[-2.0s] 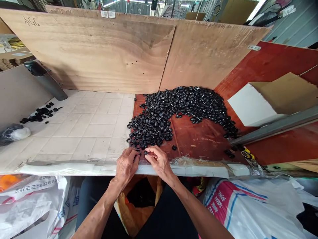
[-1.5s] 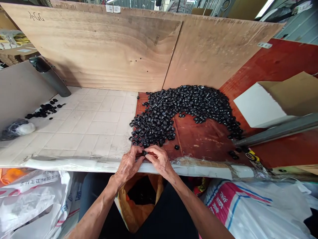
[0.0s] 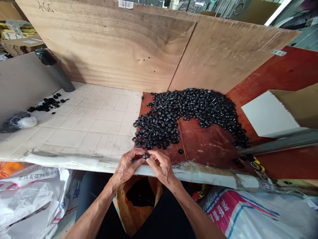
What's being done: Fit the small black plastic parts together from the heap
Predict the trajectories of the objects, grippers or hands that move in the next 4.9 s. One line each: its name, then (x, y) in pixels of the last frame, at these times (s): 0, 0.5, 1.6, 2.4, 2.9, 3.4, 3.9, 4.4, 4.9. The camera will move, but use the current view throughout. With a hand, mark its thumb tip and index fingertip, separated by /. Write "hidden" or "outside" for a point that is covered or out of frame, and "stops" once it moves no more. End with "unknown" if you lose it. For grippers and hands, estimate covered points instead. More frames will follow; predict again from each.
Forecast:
small black plastic part: (144, 156) (143, 156) (149, 171) hidden hidden hidden hidden hidden hidden
small black plastic part: hidden hidden hidden (157, 149) (157, 150) (150, 151) stops
left hand: (143, 159)/(144, 155) (142, 159)/(143, 155) (144, 175)/(150, 174) (146, 152)/(151, 148) (145, 150)/(143, 144) (147, 154)/(146, 146) (148, 154)/(147, 149) (147, 154)/(146, 149) (148, 156)/(147, 151)
right hand: (149, 157)/(149, 162) (148, 158)/(147, 159) (150, 164)/(152, 175) (158, 151)/(156, 148) (157, 153)/(155, 146) (152, 153)/(149, 150) (151, 153)/(149, 147) (149, 156)/(149, 158) (153, 154)/(150, 153)

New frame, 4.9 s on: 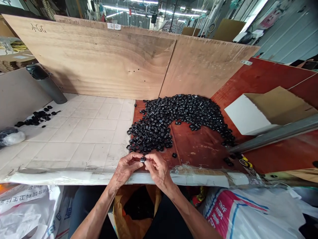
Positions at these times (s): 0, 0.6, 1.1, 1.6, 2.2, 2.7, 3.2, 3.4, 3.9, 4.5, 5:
small black plastic part: hidden hidden (150, 156) (147, 158) (146, 158) (145, 158) stops
left hand: (143, 164)/(142, 158) (143, 184)/(145, 180) (141, 158)/(143, 160) (145, 162)/(143, 157) (144, 161)/(144, 159) (144, 161)/(141, 158) stops
right hand: (147, 162)/(145, 160) (146, 176)/(148, 179) (150, 159)/(147, 155) (149, 161)/(145, 157) (148, 158)/(144, 159) (147, 161)/(143, 155) (145, 159)/(143, 157) (146, 159)/(144, 153) (145, 156)/(144, 159) stops

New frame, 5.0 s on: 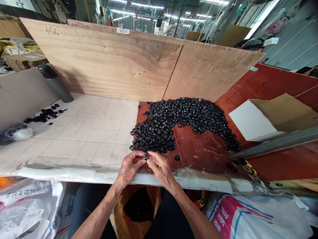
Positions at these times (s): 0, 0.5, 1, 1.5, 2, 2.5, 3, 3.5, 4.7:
small black plastic part: (145, 157) (144, 157) (148, 175) hidden hidden hidden hidden hidden hidden
small black plastic part: (147, 157) (146, 157) (149, 176) hidden hidden hidden hidden hidden hidden
small black plastic part: hidden hidden hidden hidden hidden (134, 154) (137, 158) (140, 158) (139, 160)
small black plastic part: hidden hidden hidden (159, 156) (154, 159) (148, 163) (145, 156) (143, 158) (141, 160)
left hand: (145, 160)/(144, 157) (145, 161)/(144, 157) (148, 174)/(149, 172) (148, 156)/(150, 151) (140, 155)/(140, 153) (135, 157)/(135, 152) (137, 159)/(138, 155) (140, 161)/(140, 157) (140, 162)/(141, 159)
right hand: (148, 158)/(147, 157) (149, 161)/(148, 159) (157, 166)/(159, 168) (159, 159)/(158, 157) (152, 162)/(151, 158) (149, 166)/(146, 164) (146, 159)/(145, 155) (144, 161)/(143, 158) (144, 160)/(144, 166)

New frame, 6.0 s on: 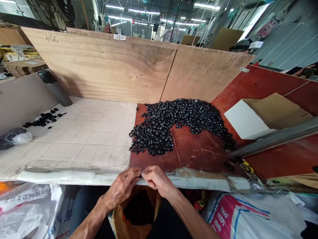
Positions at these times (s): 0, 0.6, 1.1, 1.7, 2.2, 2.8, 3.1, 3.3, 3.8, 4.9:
small black plastic part: hidden (152, 157) (151, 163) (145, 159) stops
left hand: (136, 178)/(143, 175) (136, 154)/(136, 156) (138, 159)/(140, 154) (142, 162)/(144, 157) (144, 163)/(146, 160) (143, 161)/(144, 158) (143, 163)/(145, 159) stops
right hand: (141, 175)/(146, 178) (153, 159)/(151, 159) (150, 164)/(147, 162) (147, 162)/(144, 158) (147, 160)/(146, 160) (146, 161)/(145, 160) (146, 161)/(145, 155) (146, 161)/(146, 160) (146, 155)/(146, 163) (145, 161)/(144, 161)

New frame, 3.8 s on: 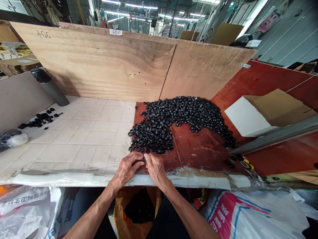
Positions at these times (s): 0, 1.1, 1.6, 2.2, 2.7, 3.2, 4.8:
left hand: (143, 162)/(145, 160) (142, 162)/(143, 161) (142, 170)/(141, 169) (139, 154)/(138, 152) (141, 154)/(140, 151) (142, 158)/(142, 154) unknown
right hand: (146, 155)/(146, 163) (145, 161)/(144, 161) (145, 164)/(147, 166) (148, 156)/(146, 153) stops

